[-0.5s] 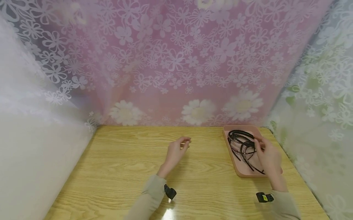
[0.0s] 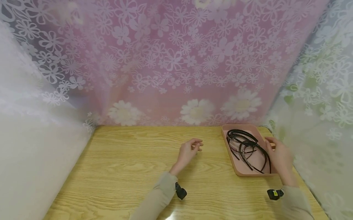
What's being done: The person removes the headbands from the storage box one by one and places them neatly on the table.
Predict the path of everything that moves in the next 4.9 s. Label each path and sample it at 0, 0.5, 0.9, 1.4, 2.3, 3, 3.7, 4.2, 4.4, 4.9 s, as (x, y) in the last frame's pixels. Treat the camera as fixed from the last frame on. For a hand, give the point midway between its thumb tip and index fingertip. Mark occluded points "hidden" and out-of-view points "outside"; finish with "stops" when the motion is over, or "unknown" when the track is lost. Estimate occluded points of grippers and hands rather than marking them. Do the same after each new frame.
pink storage tray: (250, 150) (250, 150) (250, 150) (250, 150) (248, 151) (246, 151) (243, 151) (240, 152) stops
black toothed headband: (243, 137) (243, 137) (243, 137) (242, 136) (241, 137) (239, 137) (236, 138) (234, 138) stops
thin black toothed headband: (242, 141) (242, 141) (242, 141) (241, 140) (240, 140) (238, 141) (235, 142) (233, 142) stops
left hand: (205, 142) (216, 145) (226, 151) (236, 154) (233, 154) (230, 154) (226, 155) (223, 155) stops
right hand: (268, 139) (273, 143) (272, 147) (272, 149) (271, 150) (268, 151) (265, 151) (262, 151) stops

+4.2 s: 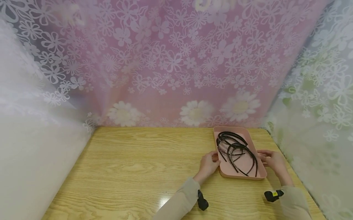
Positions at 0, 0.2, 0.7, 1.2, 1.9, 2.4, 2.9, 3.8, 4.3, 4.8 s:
pink storage tray: (239, 153) (238, 153) (236, 153) (234, 153) (228, 153) (224, 152) (220, 152) (214, 152) (211, 152) (206, 152)
black toothed headband: (233, 139) (232, 139) (230, 139) (229, 139) (223, 139) (219, 139) (214, 139) (209, 139) (206, 139) (202, 139)
thin black toothed headband: (232, 143) (231, 143) (229, 143) (228, 143) (221, 143) (217, 143) (213, 142) (208, 143) (205, 143) (201, 143)
left hand: (222, 155) (222, 156) (220, 155) (218, 155) (211, 156) (207, 156) (204, 156) (198, 156) (195, 156) (190, 157)
right hand: (261, 152) (260, 153) (258, 153) (256, 153) (250, 153) (245, 152) (241, 152) (235, 151) (232, 151) (227, 151)

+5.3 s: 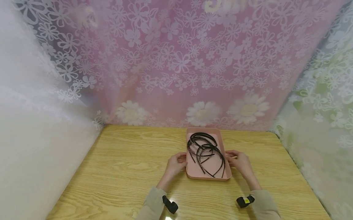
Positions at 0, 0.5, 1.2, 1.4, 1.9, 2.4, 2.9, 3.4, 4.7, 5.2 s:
pink storage tray: (207, 153) (202, 153) (198, 153) (197, 154) (197, 157) (197, 159) (198, 162) stops
black toothed headband: (204, 141) (199, 141) (196, 141) (195, 141) (195, 143) (195, 145) stops
thin black toothed headband: (202, 144) (198, 144) (195, 144) (194, 145) (194, 147) (194, 149) stops
left hand: (191, 157) (187, 158) (182, 158) (182, 158) (181, 161) (181, 163) (180, 165) (181, 166) (180, 162) (181, 143)
right hand: (229, 154) (224, 154) (220, 155) (220, 155) (219, 158) (220, 161) (221, 163) (221, 156) (215, 155) unknown

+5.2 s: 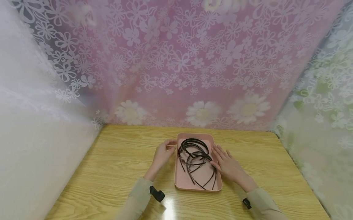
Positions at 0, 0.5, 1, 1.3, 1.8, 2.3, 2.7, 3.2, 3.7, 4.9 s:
black toothed headband: (195, 147) (195, 147) (195, 147) (196, 148) (196, 148) (196, 148) (197, 146) (197, 142) (192, 140) (178, 137)
left hand: (180, 144) (186, 139) (189, 144) (188, 145) (189, 143) (191, 141) (191, 139) (189, 137) (184, 136) (171, 133)

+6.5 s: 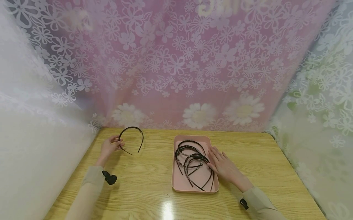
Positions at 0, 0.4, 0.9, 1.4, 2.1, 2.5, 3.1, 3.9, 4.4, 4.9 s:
black toothed headband: (131, 139) (126, 148) (121, 150) stops
left hand: (125, 138) (120, 145) (115, 147) (113, 148) (116, 142) (128, 134) (143, 132) (163, 132) (175, 133) (185, 138)

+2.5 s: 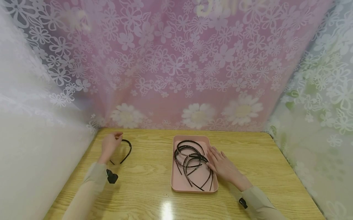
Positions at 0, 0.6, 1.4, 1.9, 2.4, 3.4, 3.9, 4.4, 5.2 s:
left hand: (127, 135) (142, 132) (162, 132) (175, 133) (184, 138) (189, 141) (186, 142) (187, 140) (189, 140)

